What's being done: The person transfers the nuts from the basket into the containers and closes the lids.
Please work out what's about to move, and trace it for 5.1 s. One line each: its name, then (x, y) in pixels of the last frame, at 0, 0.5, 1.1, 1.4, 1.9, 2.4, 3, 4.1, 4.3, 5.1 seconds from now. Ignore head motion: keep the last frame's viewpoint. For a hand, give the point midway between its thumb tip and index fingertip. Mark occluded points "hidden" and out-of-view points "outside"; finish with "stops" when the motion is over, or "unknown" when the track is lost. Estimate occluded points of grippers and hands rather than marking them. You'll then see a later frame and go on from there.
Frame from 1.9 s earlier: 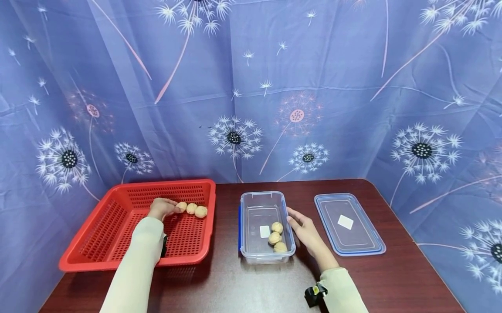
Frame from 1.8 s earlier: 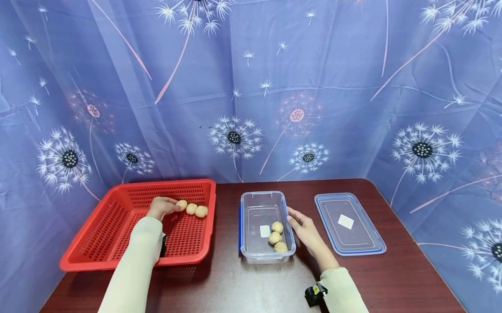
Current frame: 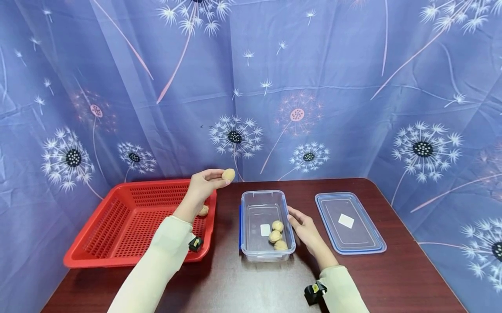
walnut: (228, 175) (253, 189) (262, 221) (263, 231) (267, 238) (265, 246) stops
left hand: (230, 176) (254, 191) (263, 223) (264, 233) (268, 240) (267, 232) (255, 200) (196, 187) (193, 192) (192, 206)

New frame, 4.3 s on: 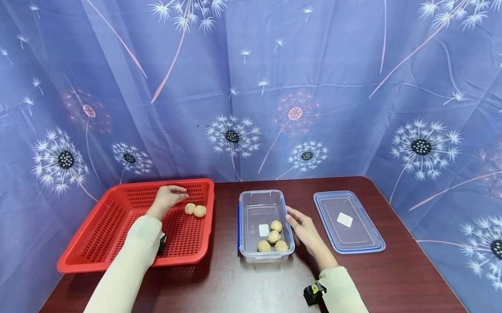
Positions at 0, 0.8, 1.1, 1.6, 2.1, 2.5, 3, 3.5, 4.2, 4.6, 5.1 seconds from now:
walnut: (190, 209) (191, 209) (190, 209) (190, 208) (187, 200) (187, 190) (199, 183) (216, 176) (249, 187) (259, 202) (265, 208)
left hand: (190, 193) (189, 207) (191, 209) (191, 209) (188, 200) (189, 189) (200, 182) (217, 176) (251, 188) (260, 202) (267, 209)

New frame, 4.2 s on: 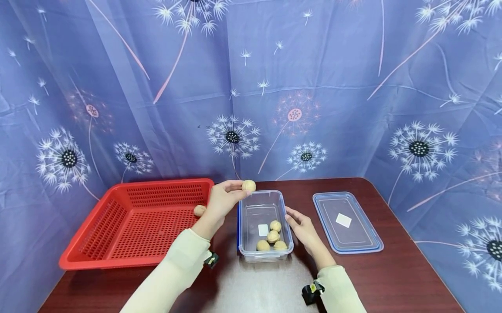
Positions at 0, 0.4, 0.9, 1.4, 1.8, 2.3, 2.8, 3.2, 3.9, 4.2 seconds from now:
walnut: (249, 186) (258, 201) (264, 208) (271, 208) (274, 215) (267, 209) stops
left hand: (251, 187) (259, 202) (266, 209) (273, 209) (272, 209) (268, 200) (265, 181) (245, 168) (207, 172) (197, 181)

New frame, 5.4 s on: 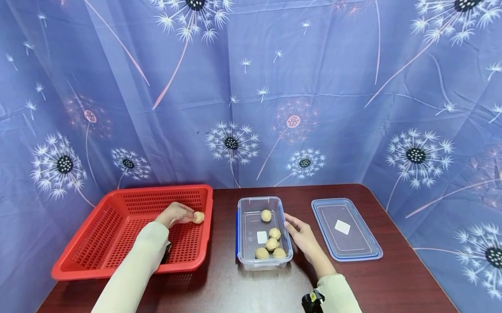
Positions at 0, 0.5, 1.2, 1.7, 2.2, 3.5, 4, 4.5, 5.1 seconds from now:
walnut: (198, 217) (198, 219) (197, 215) (193, 202) (200, 189) (257, 195) (259, 215) (263, 226) (263, 237)
left hand: (197, 216) (200, 219) (197, 215) (195, 201) (200, 188) (256, 195) (260, 216) (261, 222) (272, 219)

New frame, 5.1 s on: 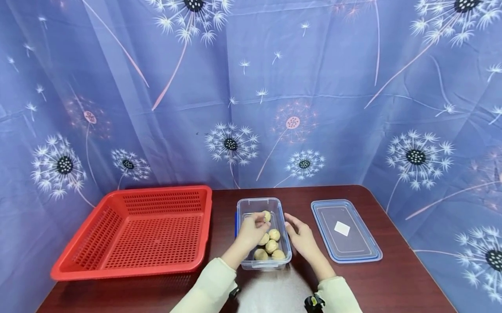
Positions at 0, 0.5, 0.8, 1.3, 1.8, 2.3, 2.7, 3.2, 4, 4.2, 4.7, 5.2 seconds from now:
clear plastic lid with blue rim: (345, 230) (345, 230) (345, 230) (344, 230) (343, 230) (339, 225) (327, 219) (296, 208) (268, 192) (268, 192) (270, 196) (271, 208)
left hand: (271, 220) (304, 224) (323, 228) (336, 240) (338, 243) (333, 239) (323, 232) (290, 224) (247, 203) (245, 199) (239, 198) (241, 201)
right hand: (288, 218) (313, 215) (341, 214) (370, 228) (369, 229) (365, 225) (355, 218) (326, 206) (299, 193) (298, 193) (299, 193) (294, 201)

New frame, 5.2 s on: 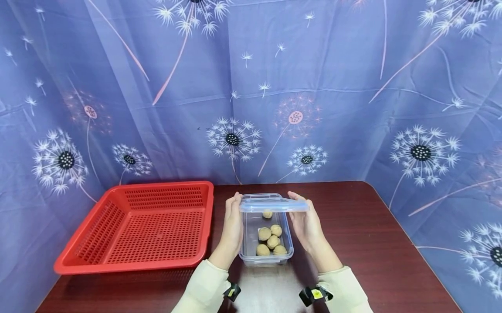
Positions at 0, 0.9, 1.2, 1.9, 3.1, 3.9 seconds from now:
clear plastic lid with blue rim: (273, 204) (269, 219) (266, 220) stops
left hand: (243, 198) (247, 211) (247, 212) (243, 213) (244, 221) (244, 222)
right hand: (296, 197) (289, 209) (284, 210) (283, 213) (287, 221) (286, 223)

